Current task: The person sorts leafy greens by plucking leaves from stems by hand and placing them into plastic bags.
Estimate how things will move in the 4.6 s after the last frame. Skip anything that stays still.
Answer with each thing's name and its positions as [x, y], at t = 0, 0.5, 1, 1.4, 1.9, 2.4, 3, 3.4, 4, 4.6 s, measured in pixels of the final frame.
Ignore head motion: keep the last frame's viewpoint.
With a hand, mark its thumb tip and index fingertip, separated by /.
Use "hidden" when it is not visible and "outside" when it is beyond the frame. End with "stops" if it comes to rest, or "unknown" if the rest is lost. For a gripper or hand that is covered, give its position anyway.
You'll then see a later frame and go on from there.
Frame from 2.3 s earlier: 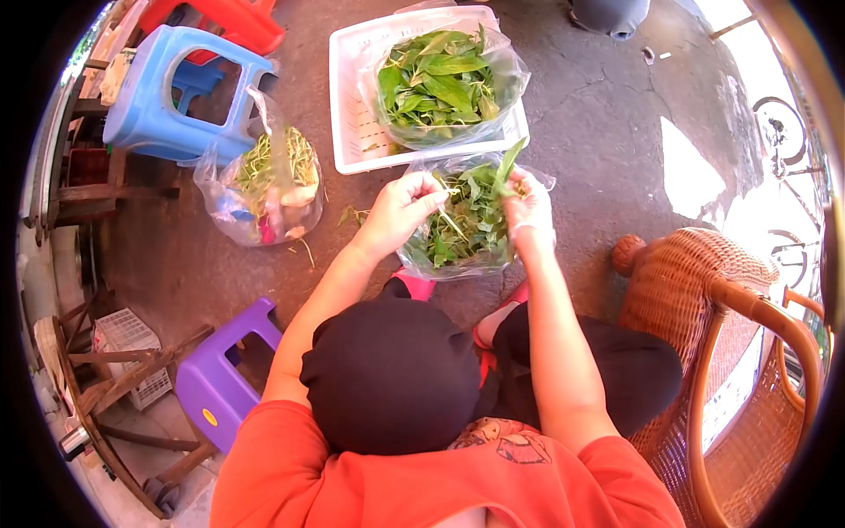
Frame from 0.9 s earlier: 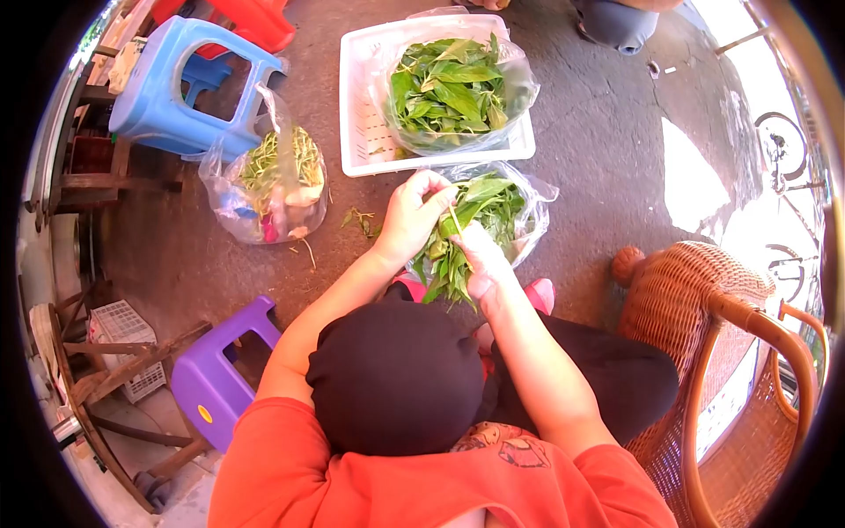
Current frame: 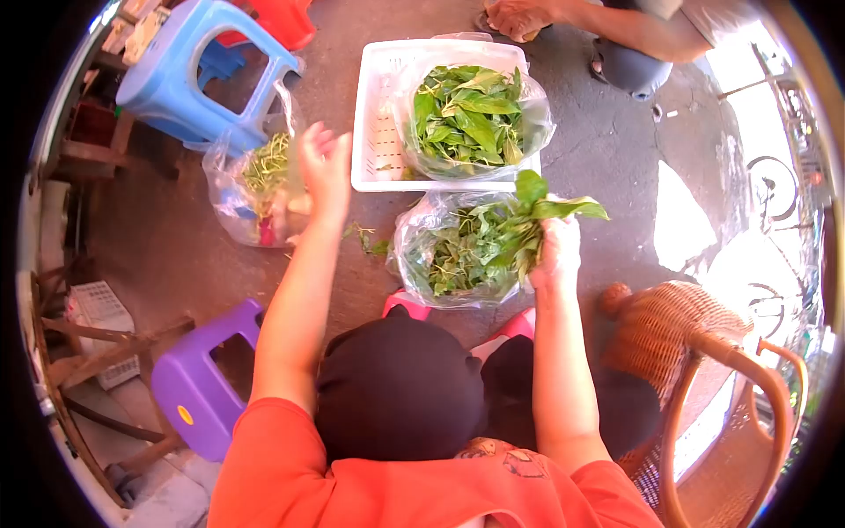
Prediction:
bunch of broad green leaves: [539, 218] [461, 102] hidden hidden hidden hidden hidden hidden hidden hidden
small handful of green leaves: hidden hidden [548, 168] [544, 307] [518, 295] [494, 285] [559, 269] [550, 277] [489, 281] [496, 266]
left hand: [343, 135]/[316, 125] [394, 122]/[380, 105] [435, 198]/[438, 187] [465, 228]/[461, 224] [488, 257]/[488, 257] [451, 259]/[450, 261] [432, 227]/[439, 217] [436, 257]/[432, 254] [468, 263]/[465, 259] [453, 235]/[445, 230]
right hand: [534, 206]/[538, 194] [458, 142]/[463, 111] [566, 94]/[556, 92] [560, 259]/[550, 261] [492, 264]/[496, 249] [499, 259]/[494, 262] [588, 230]/[577, 240] [577, 235]/[569, 243] [495, 247]/[492, 243] [494, 253]/[497, 253]

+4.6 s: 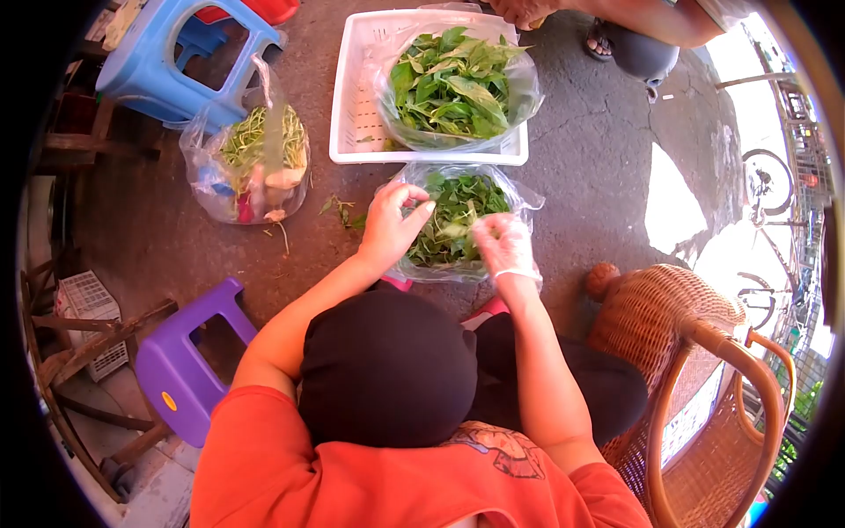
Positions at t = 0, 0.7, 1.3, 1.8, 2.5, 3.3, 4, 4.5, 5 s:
small handful of green leaves: [478, 240] hidden hidden hidden [515, 220] [541, 227] [485, 252] [473, 258] [510, 211]
left hand: [433, 207]/[424, 202] [444, 237]/[436, 245] [414, 211]/[409, 207] [441, 241]/[438, 238] [222, 124]/[215, 115] [493, 206]/[492, 201] [481, 216]/[480, 204] [467, 200]/[469, 203] [344, 131]/[346, 133]
right hand: [476, 227]/[479, 227] [457, 243]/[466, 242] [478, 221]/[479, 218] [443, 244]/[450, 239] [532, 199]/[525, 205] [560, 212]/[565, 209] [472, 219]/[471, 216] [471, 212]/[464, 223] [537, 169]/[525, 174]

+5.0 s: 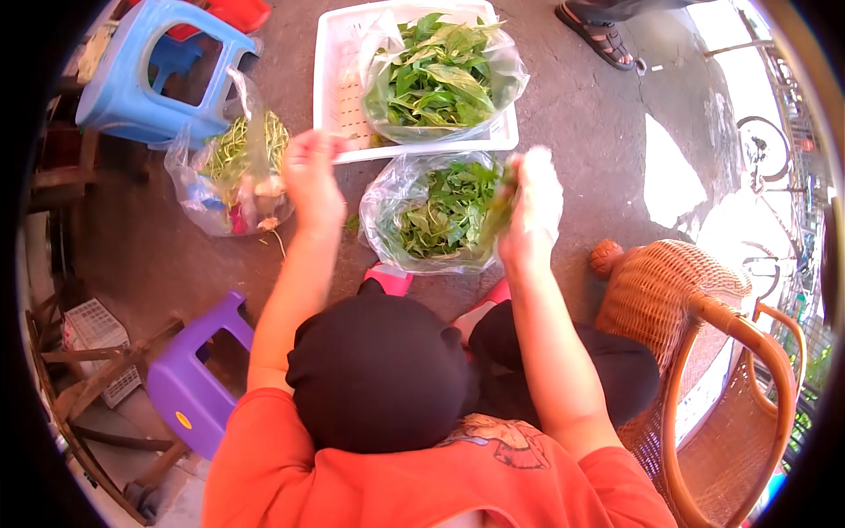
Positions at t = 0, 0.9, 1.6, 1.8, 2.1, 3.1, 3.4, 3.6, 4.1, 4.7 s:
clear plastic bag of unsorted leafy stems: [441, 211] [441, 211] [440, 224] [449, 223] [447, 225] stops
leafy green sprig: hidden hidden hidden hidden hidden [439, 219] [444, 216] [442, 211] [440, 206] [427, 207]
handful of green leaves: hidden hidden hidden hidden hidden hidden [498, 267] [491, 285] [468, 240] [441, 252]
left hand: [323, 135]/[325, 135] [453, 204]/[456, 179] [403, 252]/[416, 247] [393, 260]/[410, 245] [408, 266]/[420, 241] [410, 213]/[413, 199] [415, 217]/[409, 201] [413, 219]/[407, 205] [434, 232]/[428, 224] [423, 213]/[425, 208]
right hand: [527, 154]/[514, 161] [453, 52]/[463, 24] [475, 214]/[477, 204] [509, 191]/[512, 185] [454, 211]/[456, 212] [476, 218]/[480, 229] [507, 200]/[511, 193] [481, 213]/[472, 203] [465, 212]/[475, 201] [433, 232]/[441, 235]

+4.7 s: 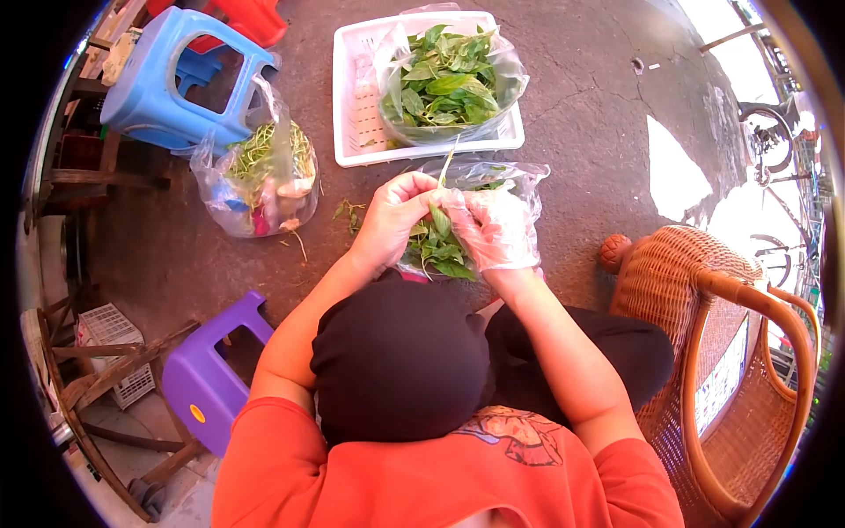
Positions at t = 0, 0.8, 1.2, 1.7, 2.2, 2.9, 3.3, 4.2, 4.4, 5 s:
leafy green sprig: [441, 187] [448, 167] [391, 157] hidden hidden hidden hidden hidden hidden hidden
handful of green leaves: [456, 227] [444, 241] [471, 228] [522, 188] [520, 192] [473, 264] [601, 276] [353, 175] [332, 190] [336, 204]
short leafy stem: hidden hidden hidden hidden hidden [442, 272] [548, 358] [340, 178] [302, 181] [317, 189]
left hand: [438, 193]/[440, 190] [447, 191]/[449, 192] [404, 167]/[407, 171] [286, 147]/[276, 140] [439, 206]/[440, 203] [470, 250]/[452, 245] [577, 319]/[572, 317] [344, 138]/[350, 141] [310, 145]/[312, 144] [307, 132]/[305, 132]
right hand: [447, 207]/[455, 213] [445, 213]/[436, 203] [480, 204]/[476, 199] [534, 174]/[529, 175] [535, 166]/[529, 162] [490, 246]/[490, 231] [634, 252]/[590, 220] [354, 165]/[365, 144] [311, 203]/[324, 166] [326, 217]/[318, 197]

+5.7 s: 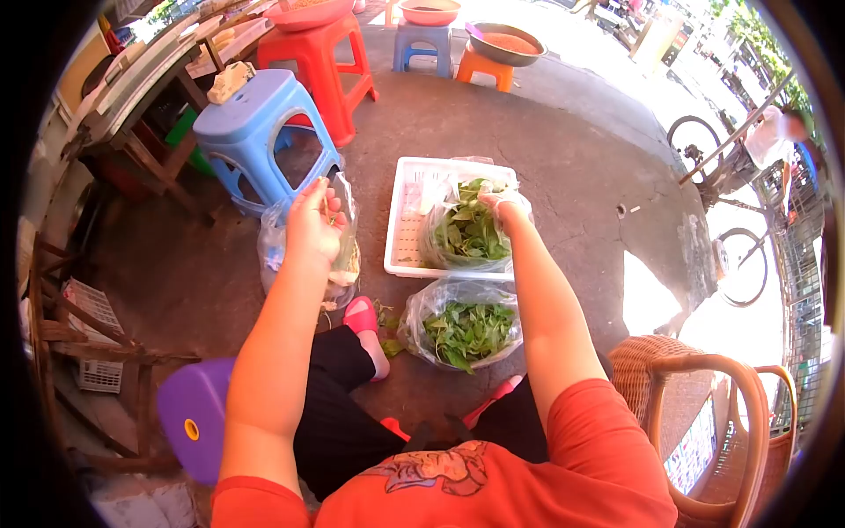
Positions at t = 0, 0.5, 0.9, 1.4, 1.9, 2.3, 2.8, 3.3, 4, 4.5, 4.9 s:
left hand: [322, 180]/[319, 181] [280, 206]/[278, 203] [442, 224]/[448, 222] [443, 252]/[430, 239] [434, 222]/[439, 195] [100, 142]/[91, 94] [376, 261]/[372, 240] [421, 276]/[428, 252] [388, 255]/[389, 231] stops
right hand: [484, 190]/[500, 187] [504, 191]/[508, 188] [470, 216]/[470, 218] [479, 245]/[479, 238] [492, 218]/[495, 213] [506, 203]/[507, 187] [519, 202]/[517, 194] [511, 209]/[508, 203] [511, 207]/[507, 194] [509, 208]/[506, 199] [515, 211]/[515, 203]

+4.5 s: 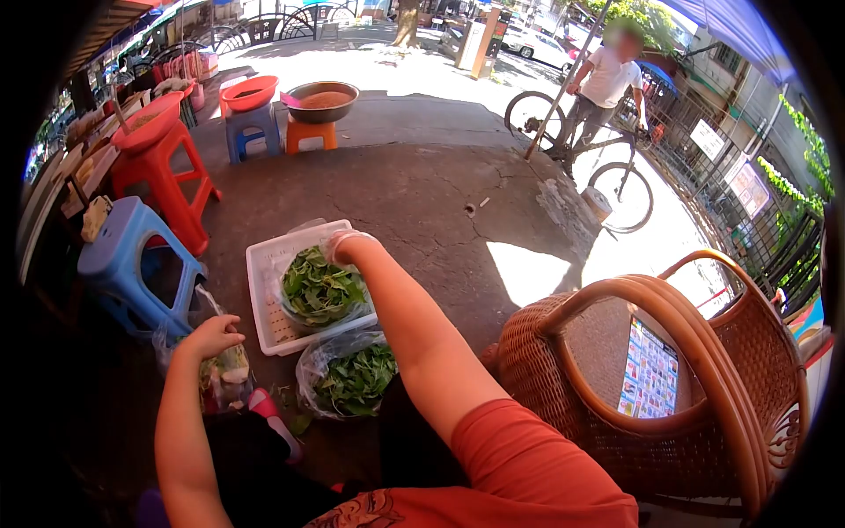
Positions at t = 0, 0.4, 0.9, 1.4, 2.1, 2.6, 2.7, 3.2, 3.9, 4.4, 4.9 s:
left hand: [241, 340]/[237, 321] [241, 340]/[236, 317] [106, 295]/[69, 264] [143, 296]/[126, 271] [247, 338]/[244, 319] [232, 336]/[227, 319] [232, 336]/[226, 319] [230, 339]/[225, 320] [242, 351]/[237, 331] [332, 404]/[337, 380] [363, 428]/[358, 414]
right hand: [336, 257]/[334, 249] [336, 258]/[337, 250] [349, 259]/[345, 259] [339, 253]/[345, 247] [359, 250]/[359, 243] [352, 251]/[357, 241] [346, 251]/[352, 239] [348, 253]/[352, 247] [351, 244]/[352, 238] [351, 347]/[351, 347] [393, 369]/[394, 361]

